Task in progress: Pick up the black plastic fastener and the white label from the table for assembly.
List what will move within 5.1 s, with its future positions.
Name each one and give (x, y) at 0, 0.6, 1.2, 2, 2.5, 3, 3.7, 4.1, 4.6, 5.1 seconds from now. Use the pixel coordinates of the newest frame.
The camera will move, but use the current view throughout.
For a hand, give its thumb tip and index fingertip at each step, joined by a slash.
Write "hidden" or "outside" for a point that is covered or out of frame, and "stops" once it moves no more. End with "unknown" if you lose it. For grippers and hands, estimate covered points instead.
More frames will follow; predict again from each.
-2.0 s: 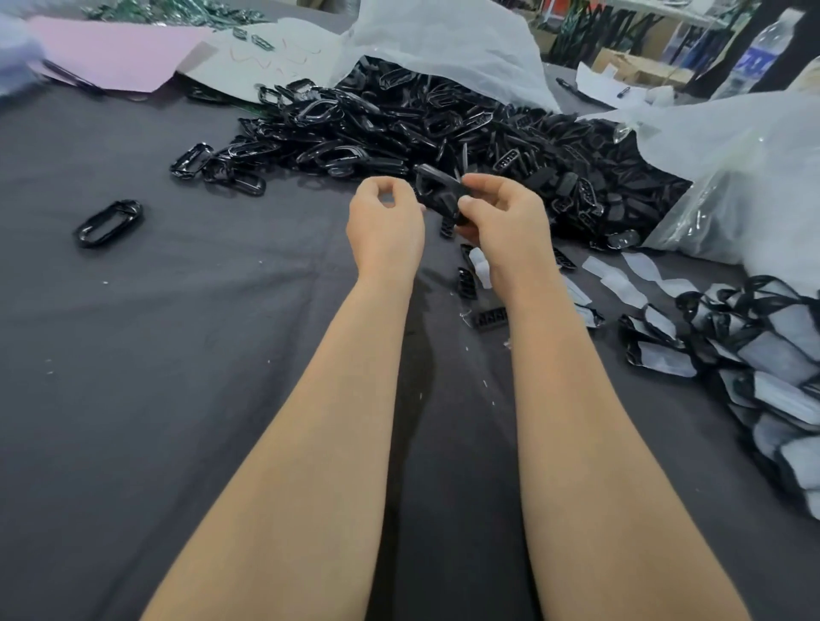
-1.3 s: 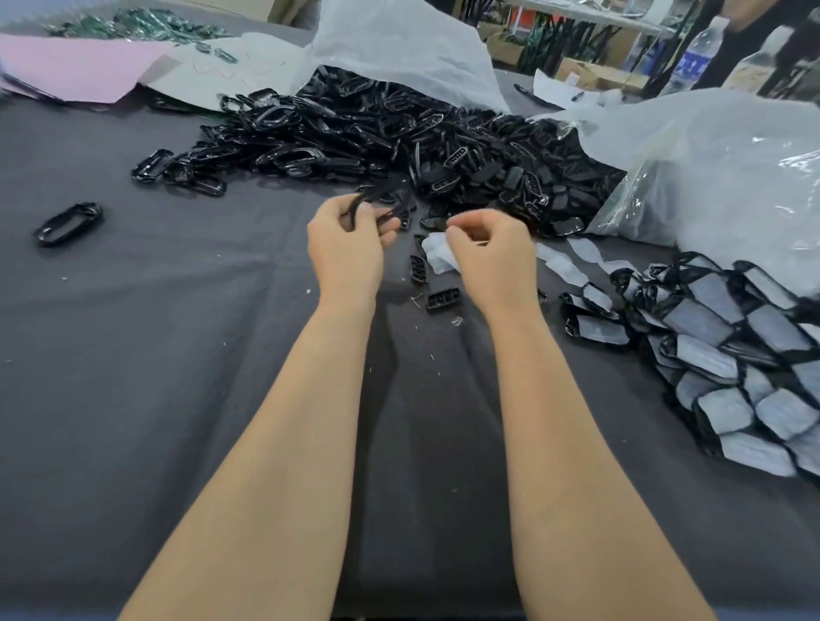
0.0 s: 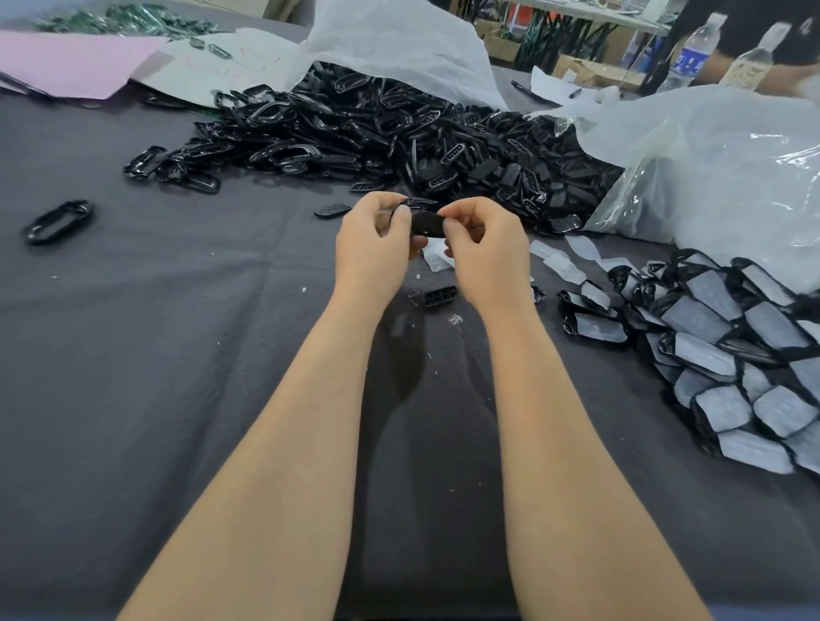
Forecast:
black oval plastic fastener: (420, 220) (429, 223) (403, 208) (389, 200) (394, 203) (411, 204) (404, 208) (404, 209) (404, 209) (431, 205)
translucent white label: hidden hidden (444, 251) (424, 251) (430, 249) (438, 243) (471, 219) (473, 207) (437, 203) (439, 214)
left hand: (399, 209)/(407, 201) (415, 219)/(417, 210) (383, 212)/(377, 199) (370, 201)/(370, 191) (374, 206)/(370, 193) (393, 209)/(392, 199) (384, 212)/(381, 200) (383, 211)/(379, 199) (391, 210)/(387, 195) (411, 217)/(417, 197)
right hand: (451, 221)/(437, 214) (452, 223)/(453, 221) (453, 255)/(458, 234) (438, 262)/(432, 240) (453, 243)/(441, 235) (453, 231)/(442, 226) (481, 205)/(483, 198) (479, 204)/(475, 209) (456, 205)/(451, 197) (462, 202)/(465, 203)

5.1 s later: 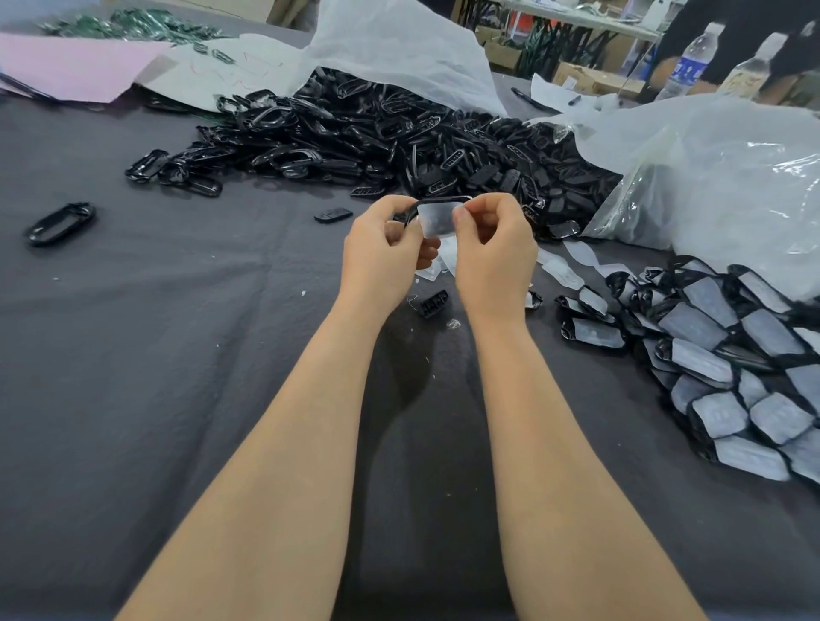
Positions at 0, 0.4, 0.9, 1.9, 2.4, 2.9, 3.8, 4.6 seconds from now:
black oval plastic fastener: (430, 210) (437, 215) (436, 221) (431, 235) (431, 237) (429, 237) (428, 231) (581, 244)
translucent white label: (438, 219) (442, 220) (440, 221) (434, 236) (432, 238) (429, 237) (430, 231) (583, 244)
left hand: (411, 221)/(417, 202) (417, 220)/(419, 203) (424, 224)/(420, 213) (421, 220)/(420, 227) (410, 228)/(417, 230) (418, 236)/(411, 219) (410, 242)/(421, 223) (560, 233)/(557, 234)
right hand: (462, 207)/(464, 208) (468, 208)/(478, 210) (462, 213)/(471, 208) (435, 230)/(436, 221) (453, 222)/(445, 220) (445, 226)/(445, 225) (446, 243)/(444, 217) (612, 238)/(605, 230)

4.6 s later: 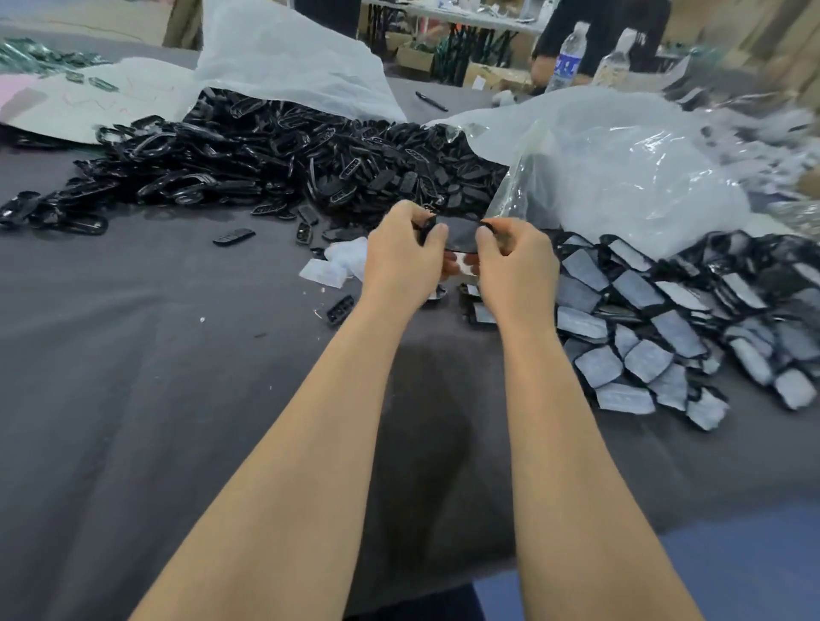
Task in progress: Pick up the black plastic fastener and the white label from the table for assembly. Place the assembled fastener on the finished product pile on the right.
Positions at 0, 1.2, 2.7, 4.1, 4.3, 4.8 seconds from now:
black oval plastic fastener: hidden hidden hidden (267, 241) (269, 241) (278, 214)
left hand: (436, 227)/(433, 228) (283, 221)/(289, 205) (223, 240)/(247, 233) (230, 240)/(247, 227) (232, 238)/(249, 229) (239, 180)/(256, 210)
right hand: (482, 226)/(478, 219) (342, 239)/(325, 230) (265, 213)/(299, 203) (288, 229)/(273, 213) (297, 223)/(287, 208) (283, 225)/(278, 212)

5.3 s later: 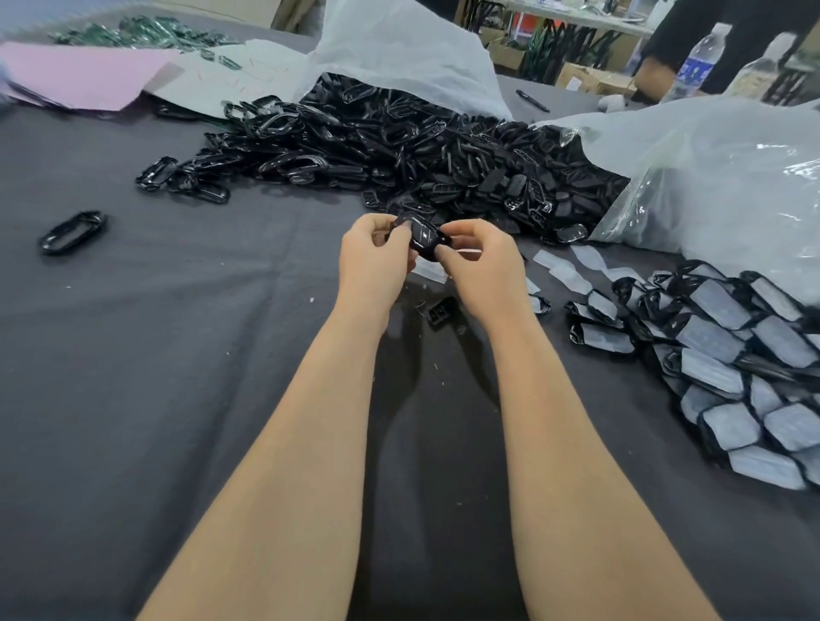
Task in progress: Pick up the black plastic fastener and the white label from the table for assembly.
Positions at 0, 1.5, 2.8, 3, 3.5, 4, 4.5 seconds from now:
black oval plastic fastener: (422, 236) (410, 206) (435, 226) (429, 223) (428, 238) (419, 218) (441, 218)
black plastic insert: hidden (480, 198) (458, 224) (460, 222) (466, 217) (473, 212) (447, 218)
left hand: (399, 228)/(406, 224) (386, 213)/(389, 212) (440, 251)/(455, 243) (432, 245)/(440, 223) (388, 215)/(406, 216) (385, 217)/(395, 206) (429, 217)/(430, 199)
right hand: (438, 246)/(436, 229) (467, 214)/(476, 204) (449, 231)/(445, 215) (447, 230)/(443, 218) (485, 211)/(475, 211) (483, 206)/(483, 208) (467, 206)/(467, 207)

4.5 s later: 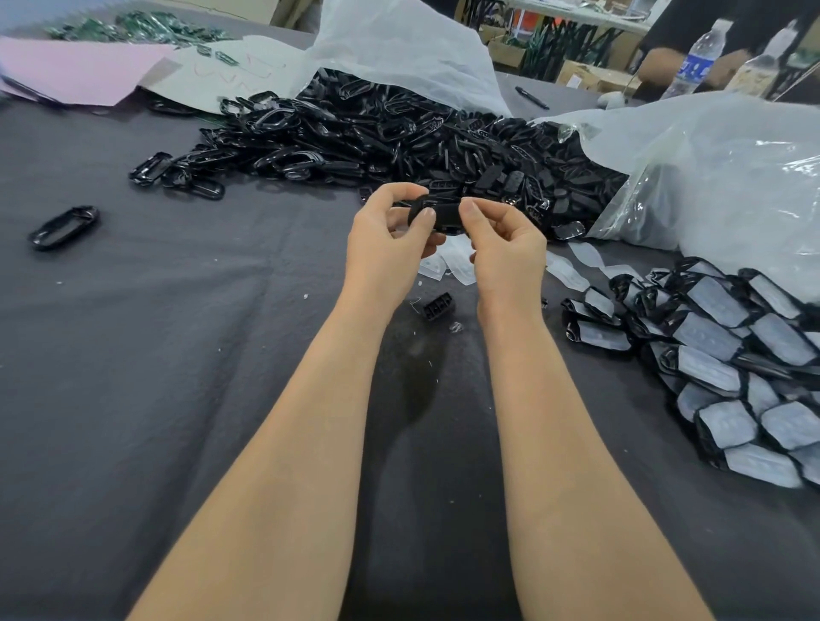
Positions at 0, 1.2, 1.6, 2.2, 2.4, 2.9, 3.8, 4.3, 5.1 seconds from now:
black oval plastic fastener: (437, 214) (397, 206) (385, 202) (397, 208) (401, 212) (415, 215) (433, 218) (434, 221) (436, 227)
black plastic insert: (443, 214) (402, 204) (390, 202) (401, 208) (406, 212) hidden hidden hidden hidden
translucent white label: (430, 266) (430, 266) (415, 261) (455, 221) (461, 213) (428, 217) (437, 219) (437, 221) (439, 227)
left hand: (425, 213)/(426, 195) (380, 213)/(380, 198) (368, 214)/(360, 197) (379, 215)/(372, 197) (383, 218)/(380, 199) (406, 220)/(410, 198) (424, 220)/(420, 203) (420, 223)/(419, 207) (423, 228)/(422, 214)
right hand: (463, 202)/(463, 203) (459, 223)/(455, 218) (425, 255)/(423, 251) (468, 224)/(463, 222) (459, 230)/(455, 222) (451, 210)/(448, 215) (455, 218)/(457, 214) stops

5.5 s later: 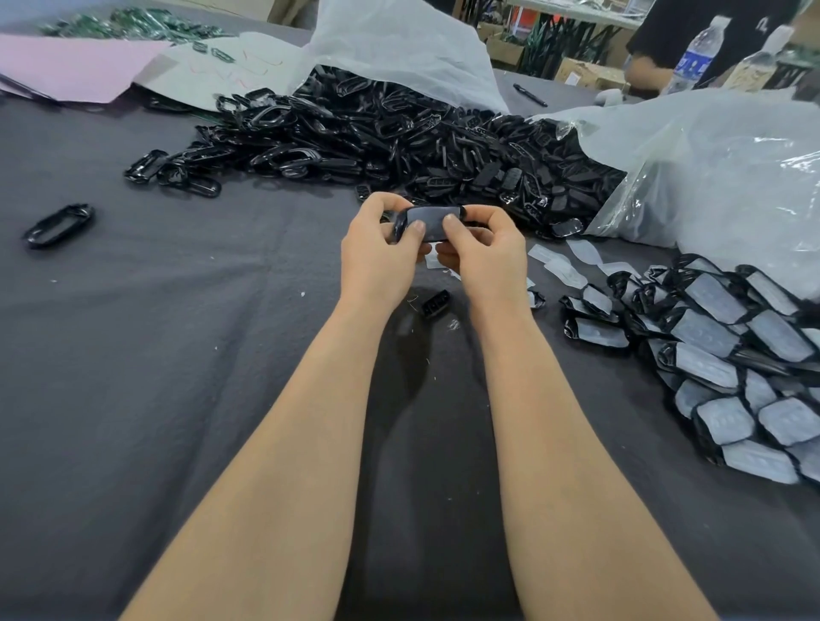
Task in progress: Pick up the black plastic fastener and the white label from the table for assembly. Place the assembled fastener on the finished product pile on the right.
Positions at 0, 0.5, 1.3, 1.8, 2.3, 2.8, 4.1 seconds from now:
black oval plastic fastener: (429, 223) (427, 220) (429, 227) (426, 233) (429, 237) (422, 235) (616, 235)
translucent white label: (432, 223) (431, 219) (432, 227) (430, 235) (433, 237) (428, 235) (619, 236)
left hand: (417, 223)/(413, 209) (413, 229)/(414, 205) (420, 238)/(421, 210) (415, 219)/(409, 227) (411, 226)/(415, 229) (400, 226)/(406, 226) (584, 236)/(581, 223)
right hand: (448, 222)/(453, 217) (434, 228)/(450, 215) (453, 224)/(457, 226) (439, 222)/(446, 225) (449, 229)/(453, 231) (434, 241)/(445, 229) (661, 234)/(651, 231)

